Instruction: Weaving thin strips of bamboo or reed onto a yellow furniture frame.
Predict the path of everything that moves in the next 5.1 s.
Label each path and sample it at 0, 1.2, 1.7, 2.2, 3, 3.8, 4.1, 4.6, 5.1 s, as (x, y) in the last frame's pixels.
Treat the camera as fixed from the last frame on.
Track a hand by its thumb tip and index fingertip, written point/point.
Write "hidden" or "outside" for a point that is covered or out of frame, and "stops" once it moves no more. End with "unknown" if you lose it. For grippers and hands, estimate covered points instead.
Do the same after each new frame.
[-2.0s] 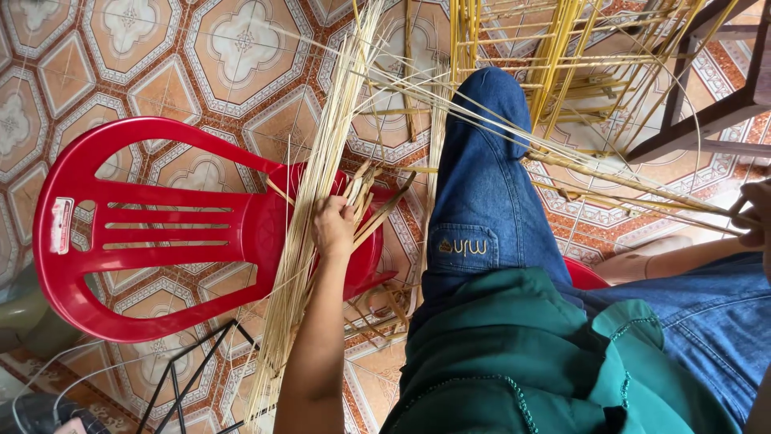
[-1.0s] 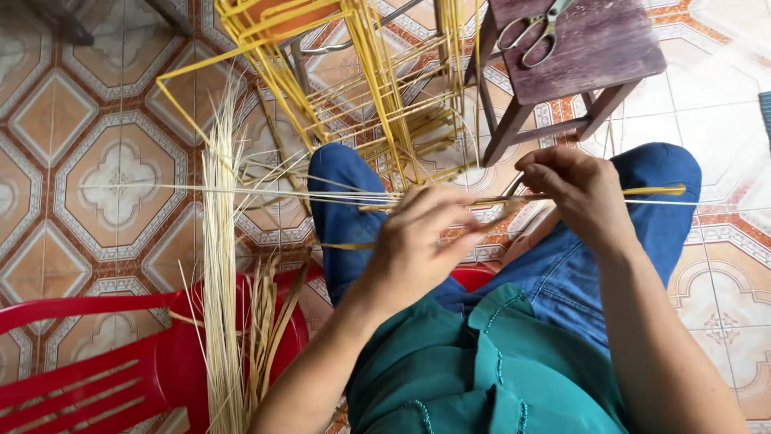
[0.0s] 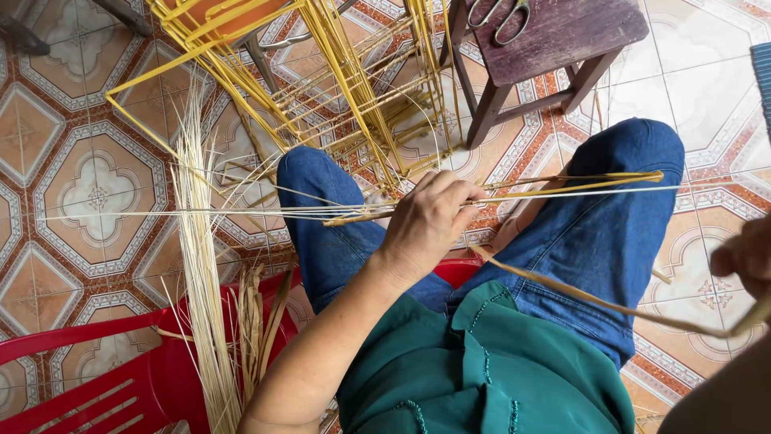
flat tan fiber strip: (626, 311) hidden (544, 212) (654, 240) (655, 261) (659, 250) (615, 259) (634, 257) (545, 200)
left hand: (478, 211)/(477, 198) (482, 208)/(477, 180) (485, 210)/(482, 190) (475, 215)/(477, 206) (477, 209)/(477, 201) (474, 207)/(473, 200) (477, 205)/(472, 194) (490, 211)/(488, 201) (488, 202)/(482, 198)

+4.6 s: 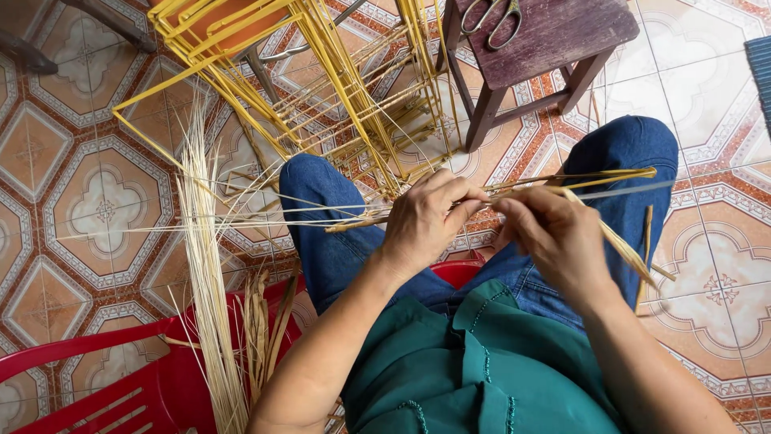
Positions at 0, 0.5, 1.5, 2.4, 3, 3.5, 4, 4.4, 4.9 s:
flat tan fiber strip: (620, 247) (533, 195) (577, 150) (532, 112) (460, 106) (476, 216) (542, 237) (499, 174) (524, 127)
left hand: (481, 208)/(479, 198) (479, 198)/(473, 195) (484, 209)/(481, 203) (480, 196)/(468, 196) (469, 211)/(469, 195) (471, 209)/(467, 196) (461, 215)/(467, 199) (482, 203)/(475, 203) (483, 192)/(471, 183)
right hand: (503, 207)/(503, 210) (530, 203)/(535, 185) (633, 127)/(602, 133) (492, 197)/(495, 195) (496, 190)/(495, 187) (569, 161)/(554, 162) (544, 238)/(529, 256) (711, 167)/(638, 169) (504, 223)/(507, 182)

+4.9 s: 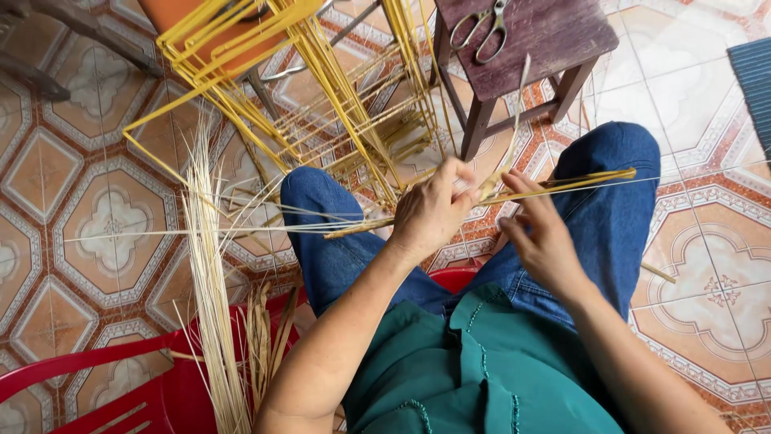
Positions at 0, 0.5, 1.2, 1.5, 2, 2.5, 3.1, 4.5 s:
flat tan fiber strip: (516, 127) (506, 224) (477, 117) (461, 140) (499, 221) (626, 234) (509, 141) (506, 143)
left hand: (478, 191)/(466, 182) (473, 211)/(484, 195) (482, 184)/(474, 195) (481, 179)/(475, 170) (493, 176)/(484, 180) (478, 186)/(481, 183) (495, 189)/(482, 202) (517, 186)/(505, 194)
right hand: (500, 221)/(501, 180) (520, 231)/(509, 243) (498, 218)/(507, 176) (490, 212)/(479, 206) (516, 229)/(507, 242) (624, 176)/(588, 182) (566, 203)/(548, 201) (602, 162)/(595, 164)

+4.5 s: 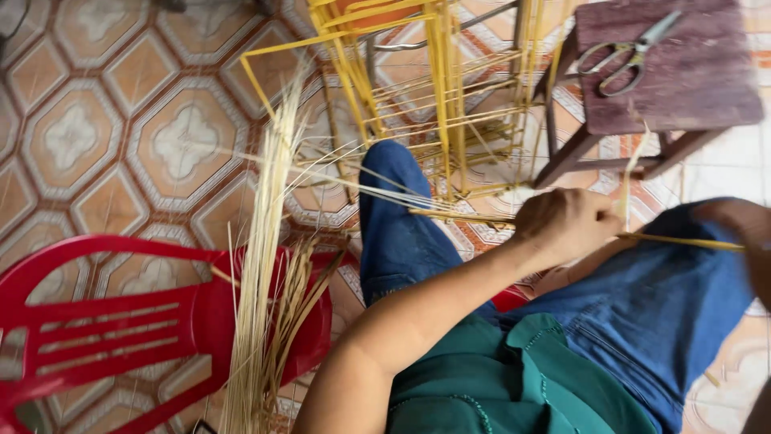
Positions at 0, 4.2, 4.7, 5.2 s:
flat tan fiber strip: (629, 175) hidden (635, 207) (635, 207)
bundle of pale reed strips: (259, 259) (143, 158) (236, 180) (494, 117)
left hand: (626, 222)/(605, 225) (169, 167)/(182, 149) (259, 185)/(252, 128) (369, 235)/(373, 186)

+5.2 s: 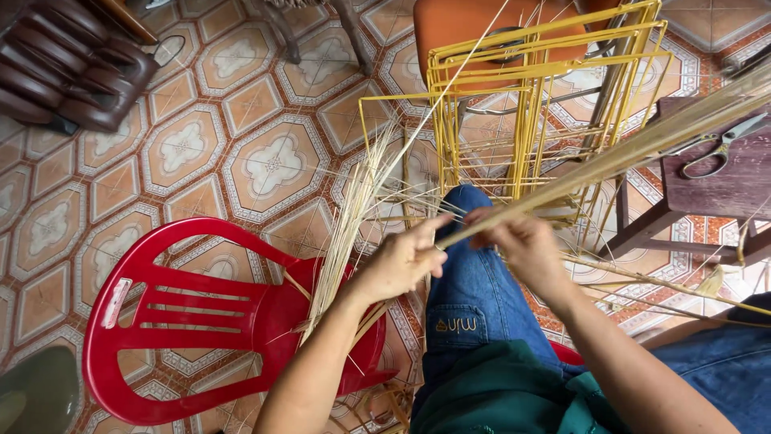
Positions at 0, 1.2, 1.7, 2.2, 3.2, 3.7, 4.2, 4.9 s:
bundle of pale reed strips: (578, 178) (321, 229) (421, 246) (336, 244) (365, 232) stops
long pale reed strip: hidden hidden (552, 215) (536, 284) (535, 250) (208, 254) (309, 217) (379, 301)
thin split reed strand: hidden hidden hidden hidden hidden hidden (450, 309) (450, 245)
left hand: (444, 258)/(455, 216) (340, 234)/(345, 230) (429, 273)/(435, 273) (332, 271)/(327, 264) (199, 227)/(201, 227) (179, 237)/(184, 223) (262, 220)/(275, 211) (348, 215)/(352, 199)

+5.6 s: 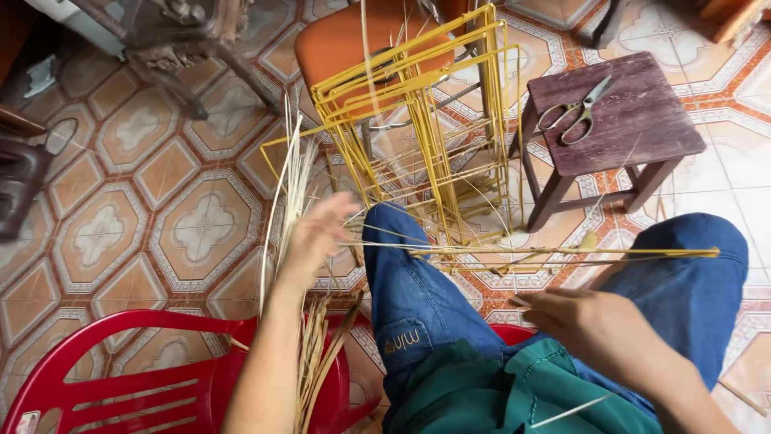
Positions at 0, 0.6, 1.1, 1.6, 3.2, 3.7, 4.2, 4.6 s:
yellow rectangular frame with woven strips: (564, 254) (564, 254) (564, 254) (564, 254) (564, 254) (564, 254) (553, 240) (545, 248)
thin split reed strand: (361, 181) (328, 204) (430, 256) (560, 197) (438, 182) (545, 172) (613, 233) (616, 237)
left hand: (329, 227)/(339, 197) (232, 157)/(247, 142) (442, 217)/(463, 211) (531, 236)/(556, 239) (203, 128)/(206, 131) (302, 102)/(320, 96) (572, 224)/(586, 223) (585, 231)/(564, 245)

